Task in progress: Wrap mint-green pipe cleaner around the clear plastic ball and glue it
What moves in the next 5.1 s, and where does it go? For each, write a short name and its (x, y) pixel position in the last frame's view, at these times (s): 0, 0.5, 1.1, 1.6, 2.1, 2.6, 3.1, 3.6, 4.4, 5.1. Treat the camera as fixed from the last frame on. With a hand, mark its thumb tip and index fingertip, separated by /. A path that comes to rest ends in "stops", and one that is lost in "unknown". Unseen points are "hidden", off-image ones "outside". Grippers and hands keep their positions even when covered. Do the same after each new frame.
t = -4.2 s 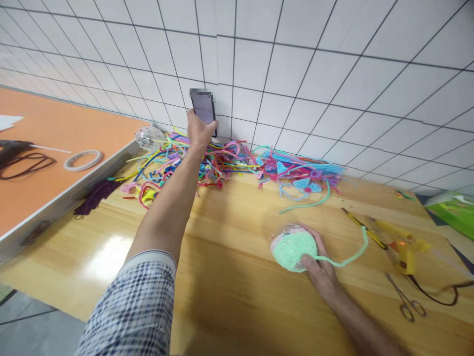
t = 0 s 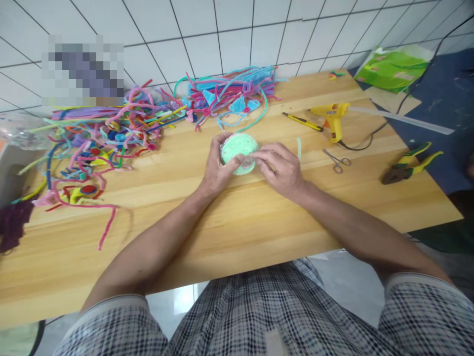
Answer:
clear ball wrapped in mint-green pipe cleaner: (239, 153) (240, 154) (240, 154) (240, 154) (242, 153) (243, 153) (249, 156) stops
left hand: (243, 158)/(231, 137) (243, 158)/(231, 137) (244, 158)/(230, 137) (241, 156)/(232, 136) (243, 160)/(233, 134) (247, 158)/(236, 135) (257, 167)/(245, 140) (259, 167)/(248, 139) (257, 171)/(241, 136) (256, 171)/(242, 136)
right hand: (257, 160)/(245, 157) (259, 159)/(247, 157) (260, 159)/(247, 158) (260, 159)/(247, 158) (261, 159)/(249, 157) (259, 161)/(252, 158) (256, 167)/(262, 136) (257, 164)/(257, 138) (255, 159)/(267, 156) (256, 158)/(268, 164)

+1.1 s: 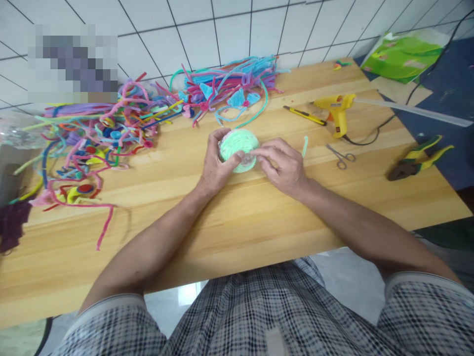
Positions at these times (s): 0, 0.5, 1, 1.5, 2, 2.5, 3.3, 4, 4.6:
clear ball wrapped in mint-green pipe cleaner: (239, 150) (239, 150) (241, 149) (241, 149) (249, 152) (250, 152) (246, 151) stops
left hand: (243, 154)/(229, 132) (239, 152)/(230, 131) (242, 156)/(231, 129) (246, 155)/(234, 130) (257, 164)/(244, 135) (259, 164)/(248, 135) (256, 167)/(240, 131) (256, 168)/(241, 131) (251, 161)/(235, 134)
right hand: (260, 156)/(246, 154) (260, 155)/(246, 154) (261, 155)/(249, 153) (258, 157)/(251, 154) (256, 163)/(262, 130) (257, 161)/(257, 133) (254, 155)/(267, 152) (256, 154)/(268, 160) (255, 154)/(266, 159)

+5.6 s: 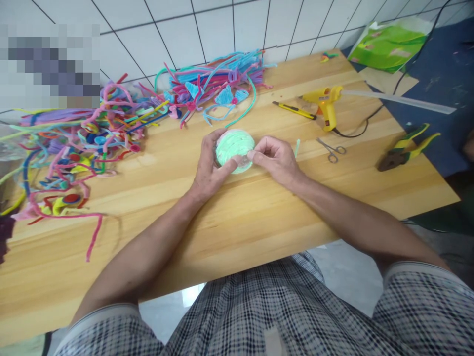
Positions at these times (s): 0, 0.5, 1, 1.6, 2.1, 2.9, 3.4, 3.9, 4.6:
clear ball wrapped in mint-green pipe cleaner: (235, 150) (237, 151) (240, 150) (239, 149) (232, 146) (232, 146) (227, 143) stops
yellow hot glue gun: (324, 101) (324, 101) (324, 101) (324, 101) hidden hidden (278, 149) (271, 150) (274, 154)
left hand: (239, 162)/(225, 132) (240, 163)/(227, 133) (240, 162)/(230, 133) (243, 169)/(225, 131) (239, 159)/(218, 131) (241, 153)/(223, 128) (227, 145)/(214, 129) (230, 148)/(217, 129) (231, 148)/(218, 127)
right hand: (241, 153)/(256, 159) (245, 153)/(248, 136) (245, 152)/(248, 137) (248, 149)/(249, 136) (312, 94)/(325, 84) unknown

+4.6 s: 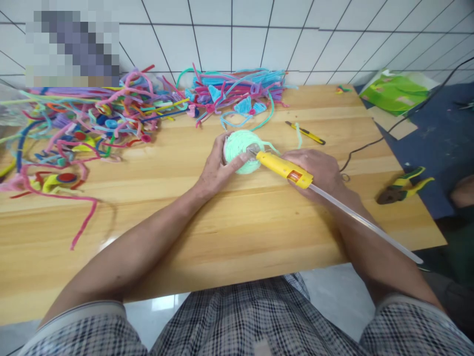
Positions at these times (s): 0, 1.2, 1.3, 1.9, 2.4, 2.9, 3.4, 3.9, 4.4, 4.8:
yellow hot glue gun: (287, 170) (283, 168) (283, 167) (285, 167) (286, 167) (293, 157) (299, 151) stops
right hand: (284, 170)/(279, 162) (284, 168)/(275, 161) (284, 168)/(275, 162) (285, 168)/(276, 161) (286, 168)/(276, 162) (284, 168)/(281, 167) (284, 168)/(284, 166) (283, 172)/(290, 173) (283, 170)/(286, 169) (284, 172)/(286, 170)

